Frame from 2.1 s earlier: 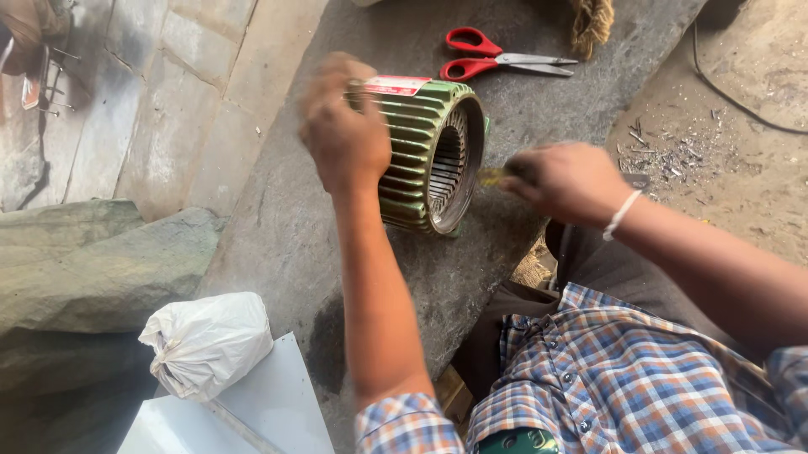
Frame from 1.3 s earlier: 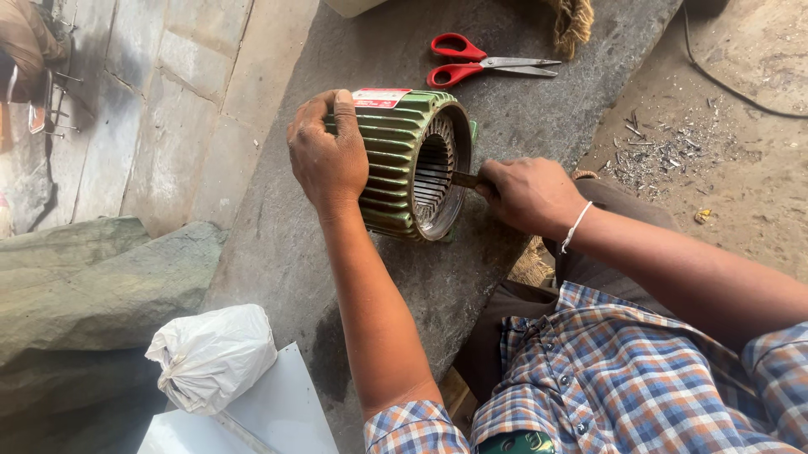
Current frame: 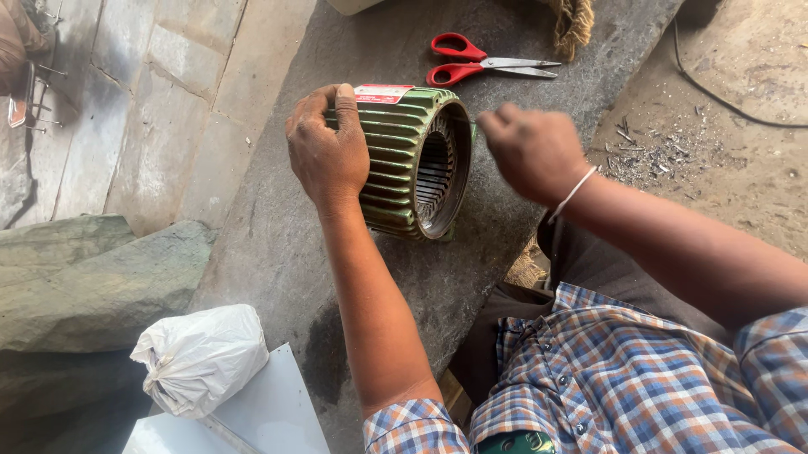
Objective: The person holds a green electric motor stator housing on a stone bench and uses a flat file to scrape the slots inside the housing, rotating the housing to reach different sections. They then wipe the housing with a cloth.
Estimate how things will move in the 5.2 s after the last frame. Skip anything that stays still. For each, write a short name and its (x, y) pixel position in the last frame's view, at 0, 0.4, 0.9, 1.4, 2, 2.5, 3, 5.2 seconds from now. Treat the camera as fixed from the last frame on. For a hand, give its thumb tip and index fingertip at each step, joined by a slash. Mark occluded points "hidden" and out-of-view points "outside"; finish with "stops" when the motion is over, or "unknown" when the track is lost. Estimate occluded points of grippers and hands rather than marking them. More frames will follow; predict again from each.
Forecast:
green ribbed motor stator housing: (404, 160) (401, 163) (400, 167) (402, 162) (403, 164) (404, 172) (405, 179) hidden
thin flat metal file: (500, 157) (517, 144) (466, 182) (475, 158) (509, 139) (483, 162) (456, 160) hidden
right hand: (493, 130)/(491, 126) (497, 154)/(474, 134) (490, 170)/(474, 160) (494, 166)/(474, 150) (541, 162)/(538, 147) (523, 169)/(522, 162) (463, 164)/(478, 164) (476, 154)/(480, 140)

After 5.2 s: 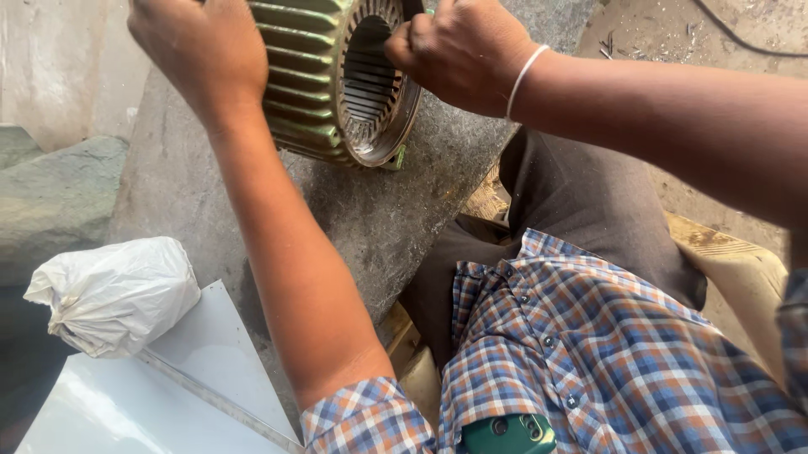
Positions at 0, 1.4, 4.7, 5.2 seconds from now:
thin flat metal file: hidden (406, 39) (389, 30) (419, 34)
right hand: (428, 43)/(435, 23) (476, 41)/(426, 41) (466, 27)/(405, 23) (462, 57)/(408, 42)

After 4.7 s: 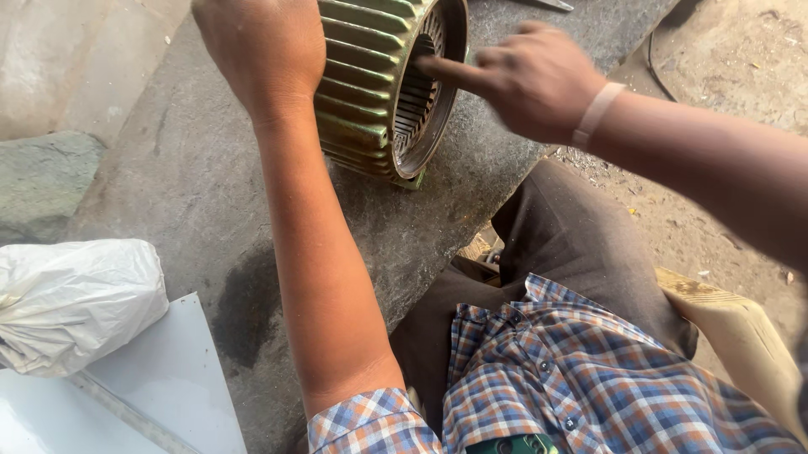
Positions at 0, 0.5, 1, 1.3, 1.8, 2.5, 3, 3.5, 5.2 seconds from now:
green ribbed motor stator housing: (372, 82) (370, 84) (372, 80) (373, 77) (371, 74) (366, 66) (372, 69) (372, 70) (382, 72)
thin flat metal file: (423, 63) (453, 70) (437, 64) (507, 83) (432, 73) (419, 73) (463, 82) stops
right hand: (496, 71)/(439, 60) (491, 97)/(442, 76) (510, 69)/(449, 60) (607, 111)/(562, 91) (502, 89)/(447, 72) (483, 87)/(434, 69) (501, 105)/(452, 81) (538, 106)/(487, 87) (567, 115)/(504, 91)

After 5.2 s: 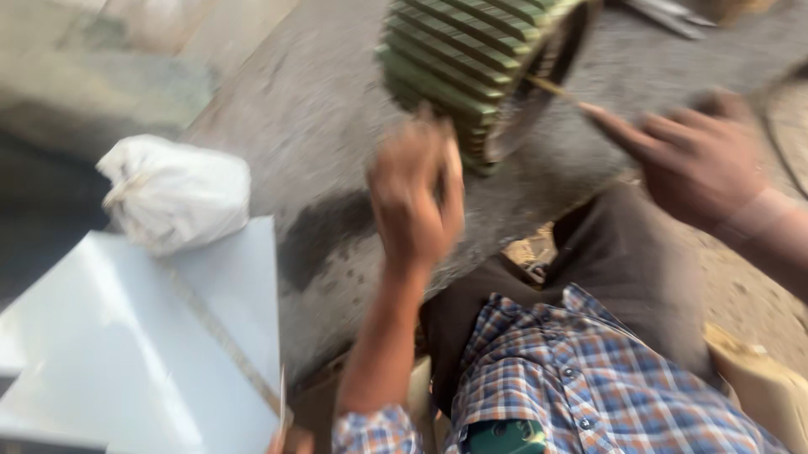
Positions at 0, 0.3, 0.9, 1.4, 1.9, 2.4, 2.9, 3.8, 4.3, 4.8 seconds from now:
thin flat metal file: (562, 93) (574, 90) (606, 95) (631, 100) (613, 102) (593, 116) (538, 83) (523, 94) (514, 87) (530, 93)
short pencil: hidden (300, 282) (300, 282) (366, 216) (348, 234) hidden hidden hidden hidden hidden
left hand: (450, 158)/(443, 125) (465, 273)/(462, 262) (346, 257)/(337, 251) (375, 230)/(371, 211) (353, 239)/(349, 222) (335, 275)/(339, 275) outside outside outside outside
right hand: (654, 146)/(598, 109) (635, 129)/(597, 104) unknown

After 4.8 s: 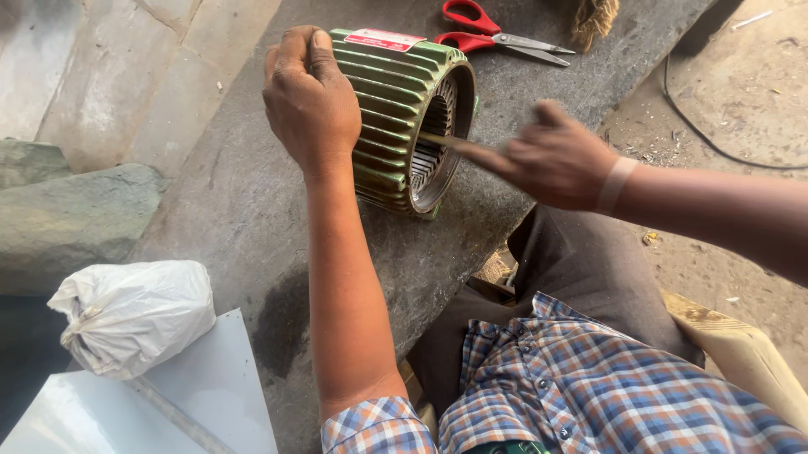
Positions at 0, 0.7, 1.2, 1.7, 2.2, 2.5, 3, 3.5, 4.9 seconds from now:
thin flat metal file: (442, 140) (423, 126) (439, 140) (454, 153) (459, 156) (449, 152) (433, 145) (430, 140) hidden
right hand: (502, 162)/(459, 141) (466, 150)/(438, 125) (558, 186)/(520, 152) (527, 176)/(482, 160) (509, 177)/(461, 156) (470, 163)/(427, 141) (486, 159)/(441, 142) (484, 161)/(448, 141) (473, 159)/(435, 140)

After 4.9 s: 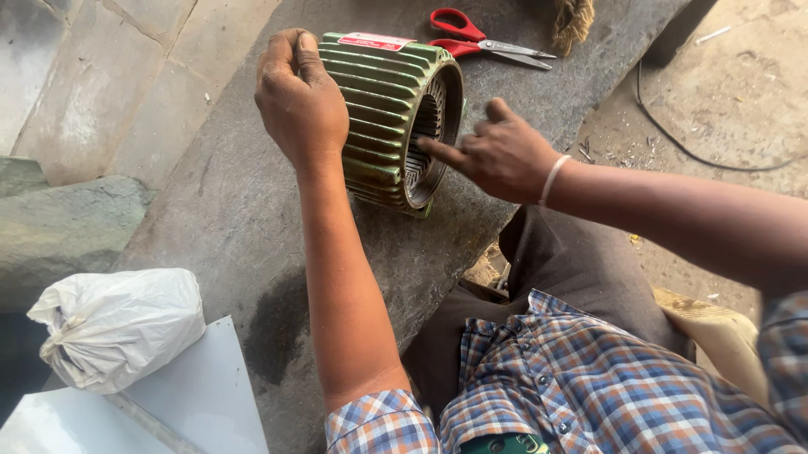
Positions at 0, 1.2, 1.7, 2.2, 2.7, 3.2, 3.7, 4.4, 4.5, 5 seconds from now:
right hand: (468, 157)/(430, 139) (523, 189)/(480, 161) (453, 165)/(416, 142) (456, 162)/(420, 143) (465, 157)/(428, 139) (436, 155)/(412, 132) (447, 161)/(419, 136) (516, 195)/(478, 166) (515, 193)/(477, 166) (490, 177)/(444, 158)

